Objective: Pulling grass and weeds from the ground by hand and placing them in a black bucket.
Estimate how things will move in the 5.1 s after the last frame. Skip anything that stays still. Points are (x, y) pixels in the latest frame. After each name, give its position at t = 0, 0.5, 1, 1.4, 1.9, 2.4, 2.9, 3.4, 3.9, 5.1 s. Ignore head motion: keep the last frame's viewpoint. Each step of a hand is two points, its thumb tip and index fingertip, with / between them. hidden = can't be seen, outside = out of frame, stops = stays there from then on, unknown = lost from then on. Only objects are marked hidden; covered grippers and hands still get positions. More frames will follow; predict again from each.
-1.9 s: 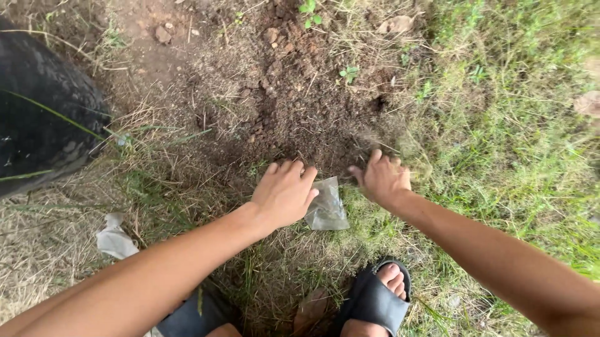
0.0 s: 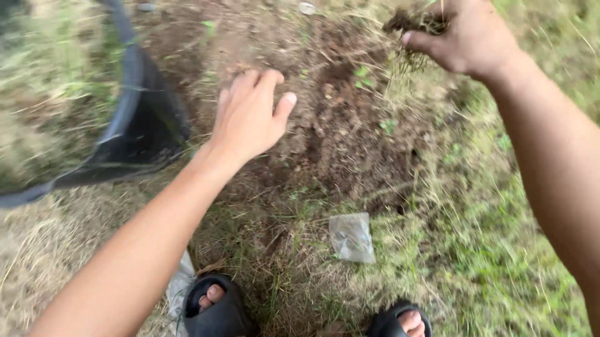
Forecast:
long grass clump with roots: hidden hidden hidden hidden (476, 198) (498, 212) (505, 220) (498, 230) (486, 221) (517, 136)
left hand: (290, 98)/(277, 80) (87, 141)/(59, 125) (225, 107)/(208, 83) (369, 135)/(368, 115) (371, 197)/(372, 180) (376, 210)/(380, 195) (364, 217)/(368, 203) (362, 218)/(367, 204) (383, 204)/(387, 191) (370, 146)/(370, 132)
right hand: (406, 42)/(415, 15) (137, 18)/(193, 51) (259, 41)/(271, 34) (412, 118)/(409, 115) (393, 192)/(384, 186) (435, 236)/(455, 211) (440, 247)/(472, 223) (450, 246)/(467, 248) (453, 238)/(455, 240) (523, 138)/(532, 126)

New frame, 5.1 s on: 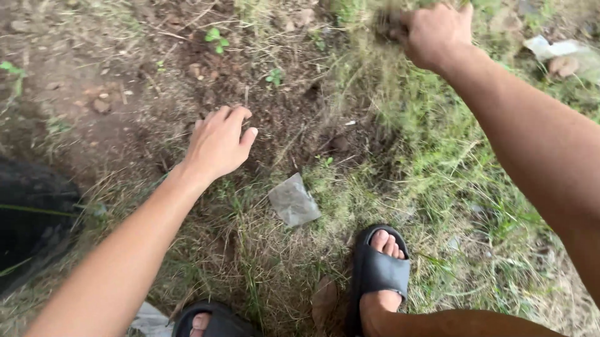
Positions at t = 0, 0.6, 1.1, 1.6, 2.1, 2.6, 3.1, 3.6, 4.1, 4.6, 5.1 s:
long grass clump with roots: (386, 37) outside hidden hidden hidden hidden hidden hidden hidden hidden hidden
small tuft of grass: hidden hidden hidden hidden hidden hidden hidden (228, 220) (235, 189) (230, 194) (217, 219)
left hand: (253, 131)/(247, 114) (122, 137)/(104, 120) outside outside outside outside (104, 223)/(100, 196) (164, 204)/(161, 182) (158, 209)/(163, 187) (154, 235)/(165, 214) (152, 232)/(167, 206)
right hand: (396, 33)/(399, 15) outside unknown

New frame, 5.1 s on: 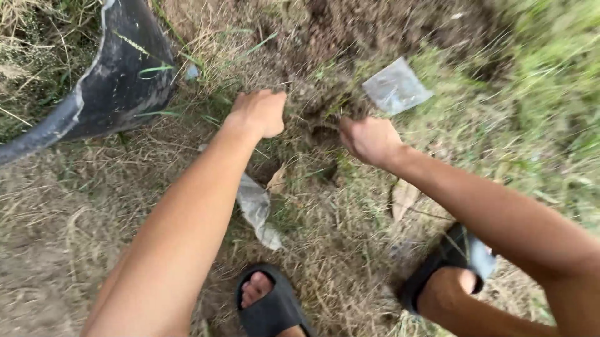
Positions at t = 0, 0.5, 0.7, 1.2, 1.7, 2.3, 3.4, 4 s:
small clear plastic bag: (397, 87) (397, 87) (397, 87) (397, 87) (397, 87) (357, 105) (503, 15) (503, 15)
small tuft of grass: (337, 117) (353, 60) (361, 52) hidden hidden hidden hidden hidden
handful of green grass: hidden hidden hidden hidden hidden hidden (391, 99) (382, 109)
left hand: (270, 118)/(284, 94) (268, 94)/(261, 72) (264, 91)/(256, 73) (102, 16)/outside (78, 19)/(82, 8) (284, 142)/(278, 127) (301, 156)/(298, 137) (303, 158)/(301, 140)
right hand: (347, 127)/(356, 126) (367, 58)/(372, 64) (366, 49)/(378, 53) unknown

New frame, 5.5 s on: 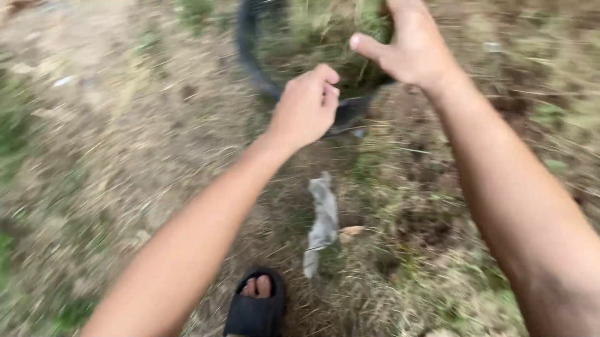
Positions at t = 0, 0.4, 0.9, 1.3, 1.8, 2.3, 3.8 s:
tuft of dry grass with roots: hidden hidden (475, 264) (474, 270) (477, 255) (453, 257) (519, 237)
left hand: (333, 87)/(333, 79) (348, 125)/(348, 121) (411, 207)/(408, 199) (398, 262)/(403, 252) (393, 249)/(392, 242) (392, 247)/(391, 238) (383, 208)/(377, 201)
right hand: (363, 28)/outside (416, 63)/(424, 49) (489, 200)/(485, 194) (459, 311)/(446, 263) (467, 276)/(463, 253) (466, 282)/(470, 287) (523, 242)/(526, 251)

